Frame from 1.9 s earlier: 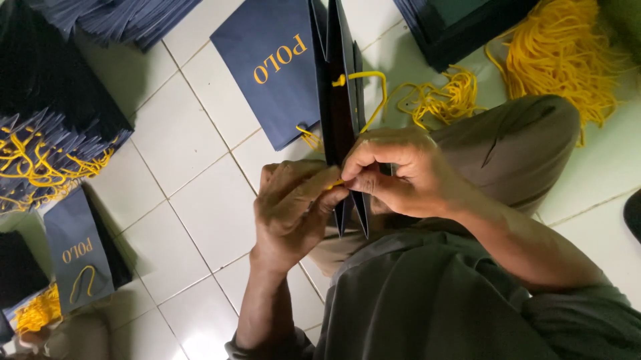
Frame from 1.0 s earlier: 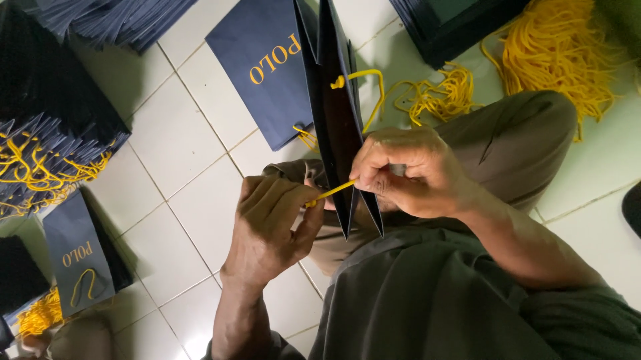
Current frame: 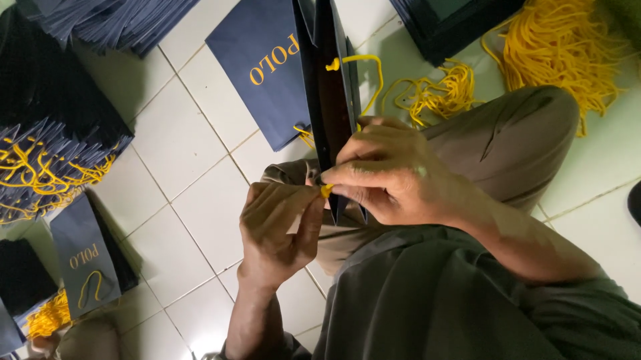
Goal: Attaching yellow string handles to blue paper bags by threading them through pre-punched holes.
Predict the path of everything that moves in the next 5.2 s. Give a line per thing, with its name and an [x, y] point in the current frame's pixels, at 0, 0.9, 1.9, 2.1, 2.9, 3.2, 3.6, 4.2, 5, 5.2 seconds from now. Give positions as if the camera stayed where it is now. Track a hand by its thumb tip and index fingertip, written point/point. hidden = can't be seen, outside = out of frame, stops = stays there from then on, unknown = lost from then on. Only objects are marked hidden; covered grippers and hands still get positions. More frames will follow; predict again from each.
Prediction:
dark blue POLO paper bag: [329, 102] [342, 105] [323, 104] [320, 97] [334, 102] [349, 80] [381, 57] [318, 102] [259, 86] [308, 108]
yellow string handle: [379, 90] [390, 93] [362, 105] [364, 98] [392, 93] [424, 73] outside [271, 39] [239, 85] [233, 93]
left hand: [319, 198]/[320, 198] [314, 204]/[312, 209] [338, 212]/[312, 201] [355, 211]/[323, 162] [294, 198]/[304, 185] [308, 183]/[315, 162] [312, 81]/[318, 83] [248, 103]/[247, 107] [228, 96]/[196, 66] [285, 120]/[272, 86]
right hand: [328, 185]/[322, 179] [352, 172]/[337, 183] [341, 184]/[331, 195] [331, 184]/[320, 188] [407, 118]/[388, 113] [424, 106]/[418, 106] [429, 49]/[433, 59] [452, 25]/[451, 30] [395, 128]/[395, 123] [399, 126]/[403, 127]

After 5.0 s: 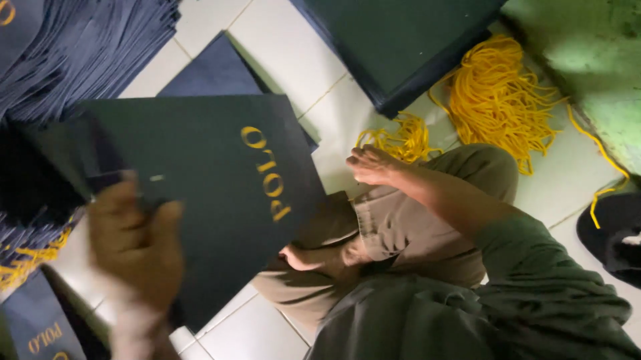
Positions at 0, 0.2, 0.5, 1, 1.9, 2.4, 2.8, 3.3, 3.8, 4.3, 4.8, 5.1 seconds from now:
dark blue POLO paper bag: [205, 190] [259, 208] [277, 232] [263, 245] [263, 252] [267, 258] [275, 256] [278, 256] [286, 246] [280, 249] [276, 256] [271, 271]
yellow string handle: [180, 206] [176, 209] [211, 239] [219, 290] [219, 303] [227, 317] [242, 316] [242, 311] [248, 301] [242, 297] stops
yellow string handle: hidden hidden hidden [336, 244] [335, 251] [343, 250] [347, 250] [355, 246] [358, 246] [356, 244] [331, 244] [370, 211]
left hand: [172, 208]/[131, 188] [237, 225]/[219, 192] [270, 265]/[267, 249] [276, 315]/[275, 289] [295, 326]/[283, 294] [308, 338]/[292, 309] [302, 329]/[307, 306] [324, 308]/[319, 301] [317, 293]/[318, 294] [303, 285]/[306, 287] [241, 285]/[251, 279] [241, 294]/[250, 289]
right hand: [359, 172]/[358, 167] [362, 172]/[366, 172] [357, 154]/[361, 155] [284, 296]/[280, 292] [286, 304]/[288, 304] [296, 304]/[297, 306] [320, 298]/[313, 316] [323, 297]/[323, 302] [322, 293]/[315, 305] [315, 287]/[303, 285] [368, 250]/[355, 224] [441, 184]/[440, 144]

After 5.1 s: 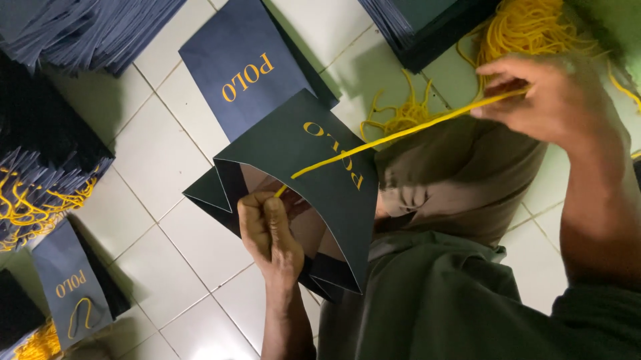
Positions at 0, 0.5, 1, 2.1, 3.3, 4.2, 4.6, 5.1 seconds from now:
dark blue POLO paper bag: [301, 185] [306, 158] [299, 170] [282, 174] [283, 177] [290, 185] [285, 180] [287, 188]
yellow string handle: [270, 198] [269, 191] [312, 254] [247, 208] hidden [294, 267] hidden hidden
yellow string handle: [401, 134] [350, 137] [295, 208] [298, 206] [303, 203] [300, 214] [314, 214] [315, 233]
left hand: [271, 202]/[279, 201] [305, 227]/[312, 220] [260, 224]/[265, 225] [299, 209]/[284, 209] [295, 202]/[301, 200] [281, 220]/[282, 206] [322, 217]/[314, 203] [306, 236]/[306, 238]
right hand: [474, 118]/[476, 75] [333, 188]/[312, 187] [313, 205]/[328, 209] [305, 193]/[292, 201] [303, 205]/[305, 209] [308, 213]/[311, 209] [313, 216]/[316, 212] [315, 231]/[334, 228]

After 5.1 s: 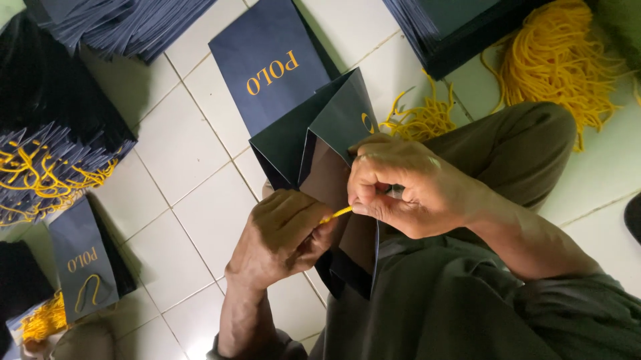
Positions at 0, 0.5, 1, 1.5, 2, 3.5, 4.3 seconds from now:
dark blue POLO paper bag: [320, 165] [320, 164] [324, 164] [323, 160] [327, 159] [316, 158] [300, 175]
yellow string handle: hidden hidden [301, 184] [296, 180] [300, 179] [266, 183] hidden
yellow string handle: [342, 212] [340, 200] [331, 205] [339, 208] [341, 207] [333, 164] [350, 146]
left hand: [332, 215]/[331, 218] [336, 207]/[328, 216] [326, 221]/[321, 207] [334, 220]/[329, 219] [337, 224]/[328, 224] [338, 209]/[305, 190] [247, 207]/[247, 171]
right hand: [343, 208]/[362, 207] [341, 189]/[354, 196] [343, 182]/[354, 194] [345, 175]/[350, 192] [349, 173]/[348, 186] [348, 160]/[347, 160] [464, 130]/[457, 116]

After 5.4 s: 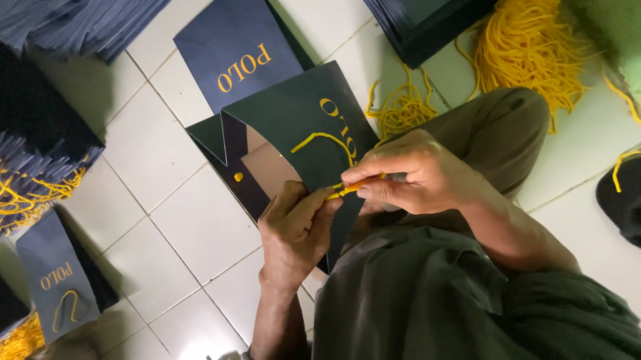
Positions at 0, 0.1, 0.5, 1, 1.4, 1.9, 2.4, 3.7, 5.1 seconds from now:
dark blue POLO paper bag: [290, 155] [288, 153] [297, 149] [290, 144] [294, 149] [297, 147] [298, 142] [301, 138] [293, 140]
yellow string handle: [238, 177] [239, 178] [244, 166] [238, 164] [243, 165] [240, 162] [246, 159] [252, 156] [247, 159]
yellow string handle: [339, 143] [340, 144] [345, 154] [336, 135] [340, 126] [339, 131] [348, 126] [360, 129] [348, 133]
left hand: [336, 199]/[334, 192] [336, 199]/[336, 194] [323, 194]/[323, 201] [340, 189]/[336, 174] [340, 210]/[289, 163] [323, 211]/[319, 199] [327, 205]/[331, 199] [338, 206]/[343, 197] [333, 213]/[331, 198]
right hand: [358, 189]/[341, 178] [359, 184]/[345, 180] [401, 154]/[385, 158] [333, 191]/[334, 179] [346, 168]/[348, 158] [350, 193]/[343, 190] [341, 188]/[337, 191] [355, 184]/[348, 194] [340, 187]/[340, 197]

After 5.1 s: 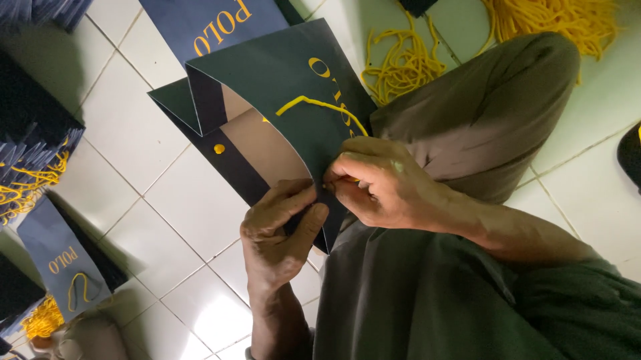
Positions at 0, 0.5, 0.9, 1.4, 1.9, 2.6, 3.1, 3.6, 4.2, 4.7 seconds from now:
dark blue POLO paper bag: [272, 122] [278, 125] [281, 122] [282, 119] [288, 115] [293, 120] [295, 111] [295, 122] [273, 122] [279, 128]
yellow string handle: [219, 149] [222, 149] [228, 144] [226, 142] [225, 136] [229, 140] [233, 131] [240, 128] [222, 140] [223, 145]
yellow string handle: [338, 109] [340, 113] [358, 105] [358, 99] [356, 99] [355, 99] [380, 86] [357, 98] [331, 97] [326, 106]
left hand: [325, 204]/[322, 189] [319, 192]/[325, 186] [340, 181]/[339, 172] [342, 179]/[336, 169] [341, 179]/[338, 166] [332, 170]/[342, 174] [337, 178]/[342, 176] [280, 210]/[290, 216] [313, 174]/[320, 175] [311, 169]/[310, 172]
right hand: [332, 173]/[332, 185] [345, 167]/[337, 181] [353, 164]/[341, 168] [353, 162]/[342, 174] [354, 162]/[353, 170] [351, 164]/[354, 172] [354, 168]/[332, 155] [344, 161]/[349, 172] [335, 159]/[311, 164] [327, 172]/[317, 170]

